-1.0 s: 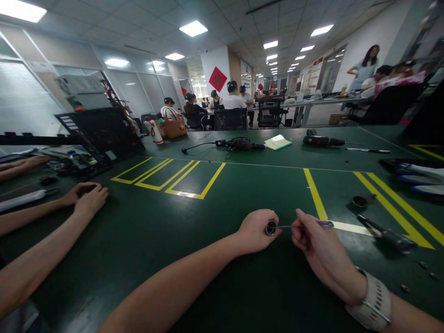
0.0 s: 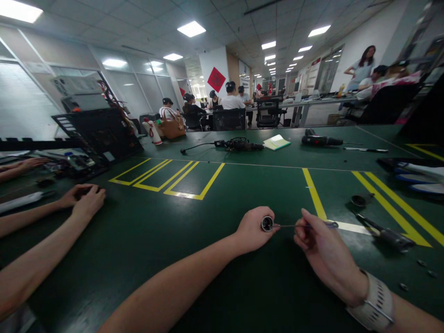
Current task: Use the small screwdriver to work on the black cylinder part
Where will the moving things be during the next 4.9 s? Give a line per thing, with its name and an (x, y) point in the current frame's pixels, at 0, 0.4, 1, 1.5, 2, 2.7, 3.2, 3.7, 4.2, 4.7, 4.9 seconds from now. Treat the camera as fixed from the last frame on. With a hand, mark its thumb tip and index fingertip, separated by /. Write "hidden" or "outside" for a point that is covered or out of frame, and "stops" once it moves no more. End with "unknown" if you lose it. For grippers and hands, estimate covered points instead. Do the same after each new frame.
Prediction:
small purple-handled screwdriver: (312, 225) (313, 230) (311, 233) (303, 228) (305, 242) (302, 227) (360, 202) (373, 218) (383, 232) (382, 240) (396, 277)
right hand: (299, 209)/(302, 225) (296, 215)/(295, 232) (290, 220)/(289, 237) (297, 213)/(299, 224) (282, 231)/(289, 250) (295, 215)/(301, 226) (332, 195)/(357, 213) (347, 225)/(369, 231) (364, 241)/(361, 238) (353, 249)/(347, 247) (357, 262)/(340, 246)

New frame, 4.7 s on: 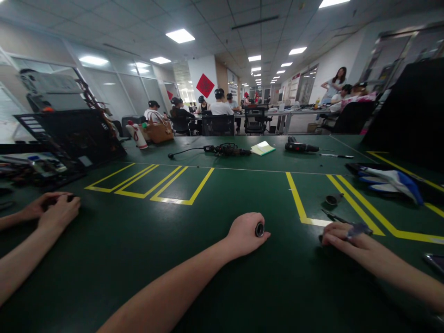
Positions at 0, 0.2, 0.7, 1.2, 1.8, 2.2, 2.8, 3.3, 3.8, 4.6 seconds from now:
black cylinder part: (259, 228) (260, 228) (257, 227) (259, 233) (262, 235) (260, 236) (262, 235) (246, 210) (239, 207) (258, 217)
small purple-handled screwdriver: (349, 232) (359, 263) (296, 230) (301, 231) (326, 248) (311, 244) (370, 288) (357, 235) (279, 225) (324, 261)
left hand: (269, 237)/(263, 230) (269, 236)/(263, 230) (260, 231)/(262, 228) (268, 234)/(269, 232) (270, 239)/(273, 234) (271, 241)/(271, 239) (271, 243)/(274, 236) (262, 211)/(249, 211) (253, 206)/(246, 205) (263, 224)/(261, 208)
right hand: (327, 242)/(323, 241) (331, 253)/(318, 241) (275, 221)/(265, 218) (278, 219)/(265, 218) (304, 232)/(284, 225) (289, 229)/(272, 222) (328, 265)/(311, 243) (319, 226)/(306, 225) (264, 221)/(258, 226) (292, 260)/(299, 269)

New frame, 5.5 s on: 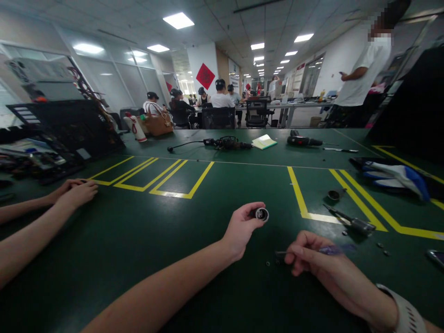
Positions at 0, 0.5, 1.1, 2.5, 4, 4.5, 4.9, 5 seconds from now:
black cylinder part: (261, 215) (276, 230) (276, 233) (267, 224) (272, 235) (268, 224) stops
small purple-handled screwdriver: (323, 251) (325, 277) (321, 289) (313, 302) (334, 284) (308, 277) (313, 275) (311, 269)
tiny metal ring: (268, 264) (268, 264) (268, 264) (268, 264) (268, 264) (268, 264) (272, 270) (273, 273)
left hand: (266, 223)/(265, 206) (279, 242)/(284, 220) (277, 239)/(284, 225) (269, 229)/(272, 214) (274, 235)/(282, 226) (270, 229)/(267, 214) stops
right hand: (291, 247)/(294, 255) (294, 251)/(288, 254) (295, 256)/(284, 261) (294, 273)/(284, 281) (292, 257)/(289, 264) (281, 269)/(282, 277) (288, 277)/(289, 285) (284, 273)/(288, 277)

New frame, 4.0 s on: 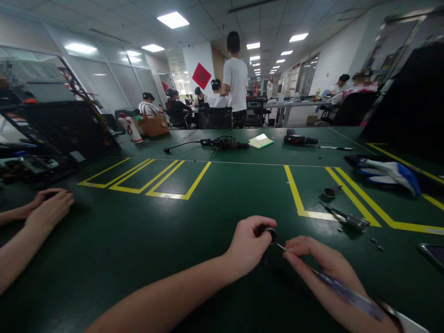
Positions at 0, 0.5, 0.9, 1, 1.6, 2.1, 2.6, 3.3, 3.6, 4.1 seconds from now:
black cylinder part: (269, 234) (265, 223) (266, 222) (266, 222) (275, 234) (272, 238) (272, 238) (245, 199) (237, 202) (242, 210)
small purple-handled screwdriver: (330, 281) (305, 275) (310, 273) (308, 267) (322, 272) (319, 277) (319, 278) (306, 237) (280, 212) (276, 226)
tiny metal ring: (264, 262) (265, 263) (269, 269) (270, 272) hidden hidden hidden hidden hidden hidden
left hand: (271, 234)/(278, 225) (267, 228)/(264, 213) (269, 227)/(266, 213) (269, 227)/(267, 212) (275, 238)/(278, 225) (273, 238)/(277, 229) (272, 237)/(277, 230) (252, 209)/(248, 197) (252, 208)/(244, 200) (253, 211)/(245, 214)
right hand: (288, 255)/(285, 262) (278, 268)/(279, 276) (285, 276)/(286, 284) (281, 271)/(284, 276) (287, 250)/(283, 251) (286, 253)/(281, 256) (285, 252)/(281, 257) (302, 230)/(282, 233) (280, 202)/(276, 211) (264, 223)/(262, 229)

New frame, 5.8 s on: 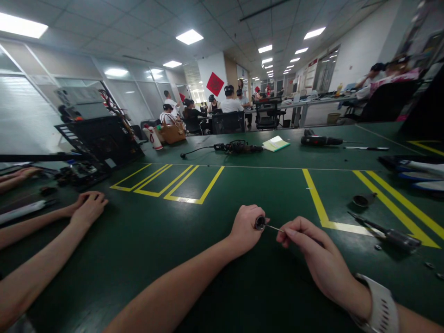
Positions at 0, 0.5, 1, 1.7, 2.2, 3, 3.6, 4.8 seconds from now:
black cylinder part: (260, 223) (261, 223) (260, 223) (259, 221) (258, 222) (266, 233) stops
left hand: (267, 220)/(263, 226) (267, 220)/(263, 226) (270, 222)/(264, 226) (270, 220)/(262, 225) (272, 222)/(263, 226) (268, 233)/(268, 234) (267, 227)/(265, 229) (277, 237)/(269, 234)
right hand: (286, 228)/(283, 239) (286, 229)/(284, 239) (290, 223)/(289, 233) (290, 224)/(287, 233) (290, 224)/(290, 232) (291, 221)/(294, 229) (293, 220)/(298, 231) (293, 225)/(293, 235)

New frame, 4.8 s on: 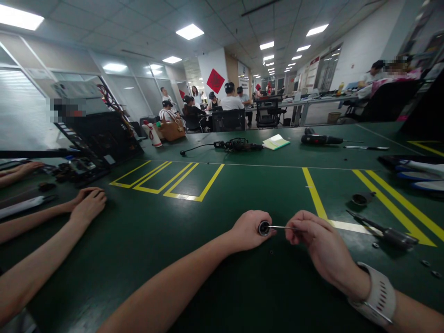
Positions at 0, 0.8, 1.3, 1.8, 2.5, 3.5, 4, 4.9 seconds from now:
black cylinder part: (264, 228) (263, 227) (263, 227) (263, 227) (264, 229) (264, 228) (266, 229) (260, 218)
left hand: (275, 235)/(268, 231) (274, 232)/(267, 231) (275, 232)/(267, 230) (273, 231)/(267, 230) (274, 233)/(268, 232) (272, 232)/(268, 231) (272, 233)/(268, 231) (274, 227)/(268, 221)

